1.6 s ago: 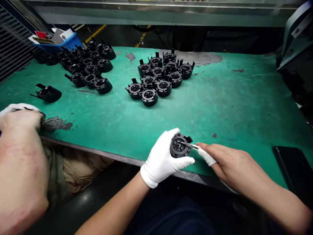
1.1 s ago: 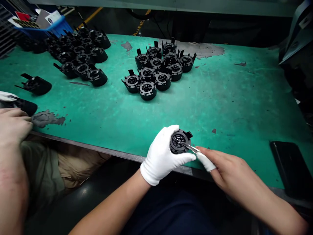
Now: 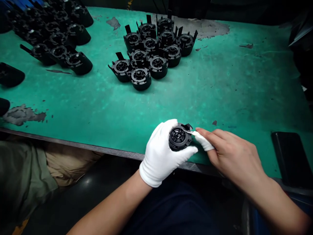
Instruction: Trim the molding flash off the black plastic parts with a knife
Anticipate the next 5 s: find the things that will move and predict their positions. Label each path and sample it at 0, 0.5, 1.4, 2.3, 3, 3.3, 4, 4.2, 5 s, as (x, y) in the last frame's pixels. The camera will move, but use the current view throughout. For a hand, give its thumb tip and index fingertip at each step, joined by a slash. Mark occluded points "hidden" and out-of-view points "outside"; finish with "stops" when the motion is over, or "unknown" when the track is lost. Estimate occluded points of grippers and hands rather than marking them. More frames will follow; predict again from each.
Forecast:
black round plastic part: (179, 138) (179, 139) (178, 135) (182, 138) (181, 140) (182, 140) (174, 132) (175, 132) (178, 132)
small trimming knife: (194, 133) (196, 144) (199, 141) (200, 147) (194, 148) (193, 147) (200, 138) (193, 133) (191, 128)
left hand: (196, 150)/(179, 124) (199, 149)/(180, 127) (189, 153)/(183, 120) (200, 154)/(181, 123) (201, 157)/(182, 124) (201, 157)/(183, 124) (191, 153)/(169, 111) (185, 142)/(176, 111) (186, 139)/(176, 111)
right hand: (206, 139)/(195, 130) (215, 155)/(202, 143) (216, 148)/(202, 141) (217, 156)/(204, 147) (212, 159)/(195, 149) (213, 160)/(194, 147) (218, 146)/(201, 137) (210, 136)/(194, 130) (206, 133)/(194, 125)

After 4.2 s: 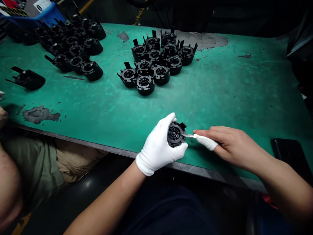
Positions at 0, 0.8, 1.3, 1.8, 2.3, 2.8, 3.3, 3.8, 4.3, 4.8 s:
black round plastic part: (176, 134) (178, 134) (178, 134) (179, 133) (179, 133) (180, 133) (182, 134) (176, 138) stops
small trimming knife: (193, 136) (191, 131) (188, 133) (188, 133) (189, 134) (190, 133) (192, 129) (191, 147) (191, 145) (190, 143)
right hand: (209, 139)/(194, 133) (205, 135)/(194, 128) (200, 139)/(191, 132) (200, 139)/(192, 131) (201, 139)/(192, 132) (203, 138)/(193, 131) (206, 138)/(195, 129) (207, 154)/(190, 143) (212, 157)/(191, 144) (210, 153)/(191, 142)

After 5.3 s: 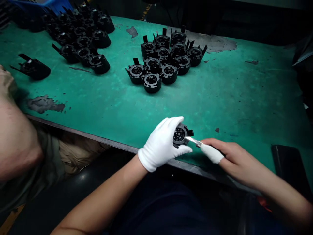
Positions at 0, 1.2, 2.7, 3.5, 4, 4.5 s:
black round plastic part: (180, 135) (174, 136) (165, 122) (182, 168) (180, 166) (181, 165)
small trimming knife: (197, 142) (228, 161) (203, 124) (193, 174) (190, 169) (189, 167)
left hand: (192, 153)/(185, 118) (181, 145)/(173, 119) (177, 130)/(161, 106) (187, 171)/(184, 160) (185, 171)/(183, 159) (185, 169)/(184, 158)
right hand: (207, 152)/(195, 150) (232, 166)/(213, 173) (198, 127)/(192, 118) (202, 181)/(184, 176) (195, 171)/(184, 170) (194, 171)/(186, 178)

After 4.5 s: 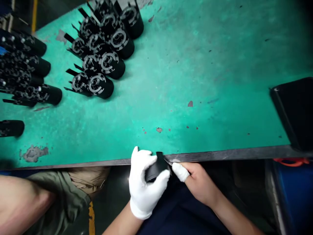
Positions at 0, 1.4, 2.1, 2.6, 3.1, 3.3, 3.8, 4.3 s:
black round plastic part: (156, 168) outside (153, 176) (153, 177) (155, 170) stops
small trimming knife: (170, 163) (160, 192) (190, 170) (169, 170) (166, 164) (167, 166) (166, 168) (165, 165)
left hand: (163, 169)/(156, 160) outside/(126, 206) (164, 180)/(167, 176) (161, 172)/(151, 164) (160, 173)/(151, 168) (161, 173)/(151, 167) (163, 178)/(157, 175) (164, 179)/(158, 179)
right hand: (175, 166)/(170, 176) (145, 206)/(142, 195) (181, 174)/(178, 165) (171, 174)/(161, 168) (171, 166)/(161, 169) (172, 168)/(162, 169) (172, 170)/(162, 169) (170, 167)/(167, 180)

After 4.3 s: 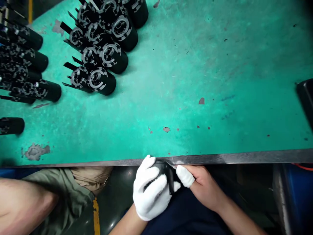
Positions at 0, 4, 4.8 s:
black round plastic part: (164, 175) (116, 81) (116, 81)
black round plastic part: hidden (155, 138) (170, 146)
small trimming knife: (173, 166) hidden (201, 135)
left hand: (173, 180)/(166, 182) (177, 161)/(134, 118) (181, 156)/(171, 119)

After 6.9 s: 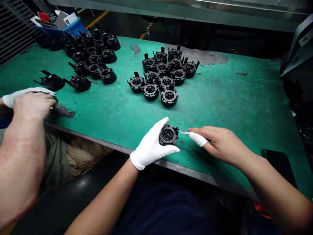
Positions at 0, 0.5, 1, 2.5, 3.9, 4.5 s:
black round plastic part: (168, 136) (165, 137) (169, 169) (173, 148) (176, 152) (176, 149)
small trimming knife: (187, 133) (193, 122) hidden (185, 155) (195, 153) (183, 151)
left hand: (178, 151)/(167, 119) (181, 156)/(169, 126) (135, 160)/(76, 110) (187, 164)/(178, 134) (187, 170)/(186, 136) (189, 165)/(178, 132)
right hand: (199, 138)/(189, 133) (213, 126)/(202, 120) unknown

